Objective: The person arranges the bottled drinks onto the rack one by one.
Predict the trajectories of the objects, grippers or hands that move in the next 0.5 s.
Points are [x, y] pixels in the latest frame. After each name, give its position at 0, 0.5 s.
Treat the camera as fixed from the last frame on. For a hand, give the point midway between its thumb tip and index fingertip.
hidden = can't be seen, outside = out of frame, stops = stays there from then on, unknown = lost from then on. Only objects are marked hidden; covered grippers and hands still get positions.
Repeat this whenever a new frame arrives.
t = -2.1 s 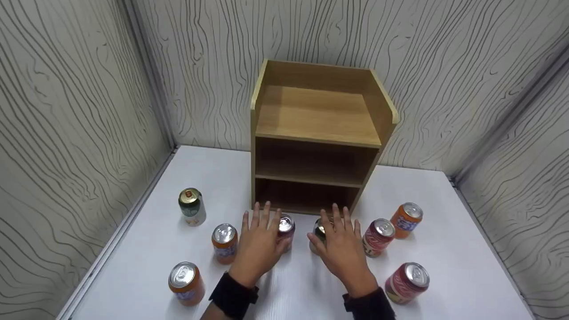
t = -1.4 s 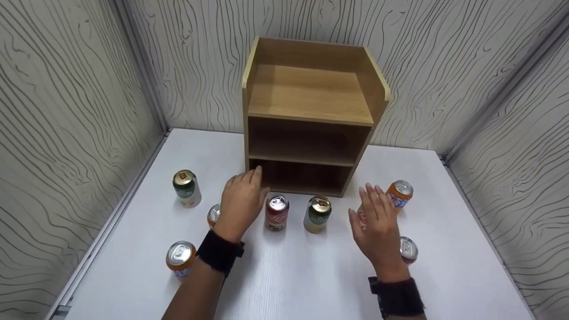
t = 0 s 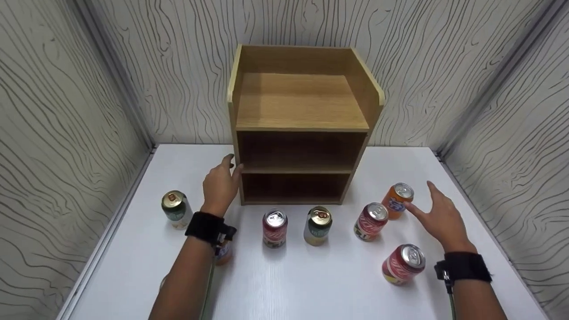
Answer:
right hand: [425, 201] [404, 197]

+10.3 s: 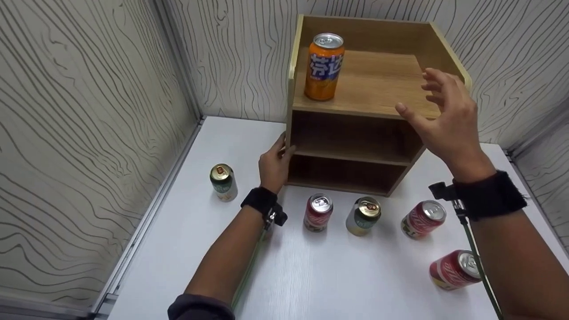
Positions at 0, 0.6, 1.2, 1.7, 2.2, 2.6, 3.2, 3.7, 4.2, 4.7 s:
right hand: [417, 96] [430, 106] [445, 113] [473, 134] [483, 152] [495, 175] [506, 205] [496, 225] [489, 236] [487, 247]

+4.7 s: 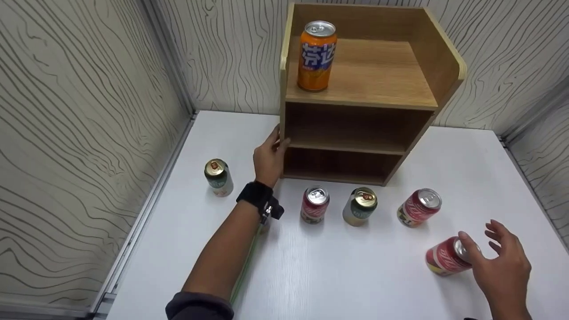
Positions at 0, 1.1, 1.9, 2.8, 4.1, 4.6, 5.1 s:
red and yellow Coca-Cola can: [451, 255] [451, 256] [453, 255] [460, 240] [450, 200] [429, 184] [406, 167]
right hand: [482, 233] [470, 248] [466, 256] [473, 240] [458, 200] [436, 182] [411, 165]

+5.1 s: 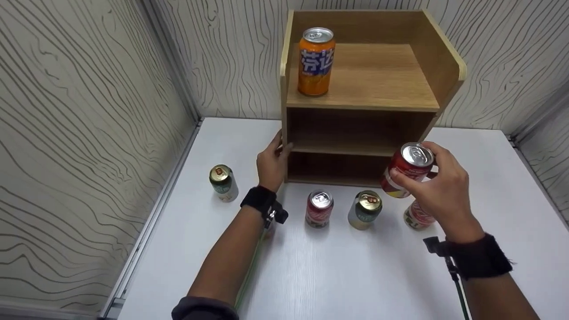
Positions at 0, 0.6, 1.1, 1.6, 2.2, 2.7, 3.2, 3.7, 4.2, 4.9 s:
red and yellow Coca-Cola can: [406, 170] [381, 155] [355, 150] [337, 143] [324, 136] [316, 132] [310, 129] stops
right hand: [414, 167] [386, 151] [359, 148] [341, 141] [328, 138] [320, 134] [313, 131] [310, 127] [310, 136] [312, 128]

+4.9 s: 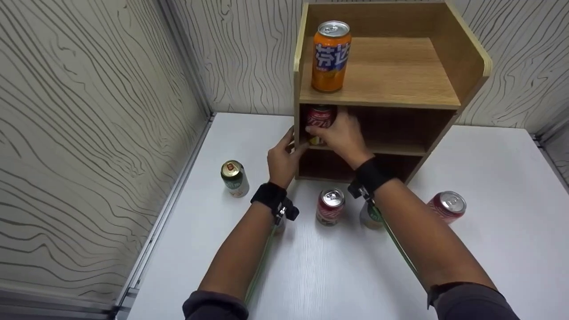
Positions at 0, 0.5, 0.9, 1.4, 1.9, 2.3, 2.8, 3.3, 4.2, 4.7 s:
right hand: [325, 124] [330, 129] [334, 130] [341, 133] [345, 136] [349, 139] [355, 144] [363, 150] [385, 168] [395, 178]

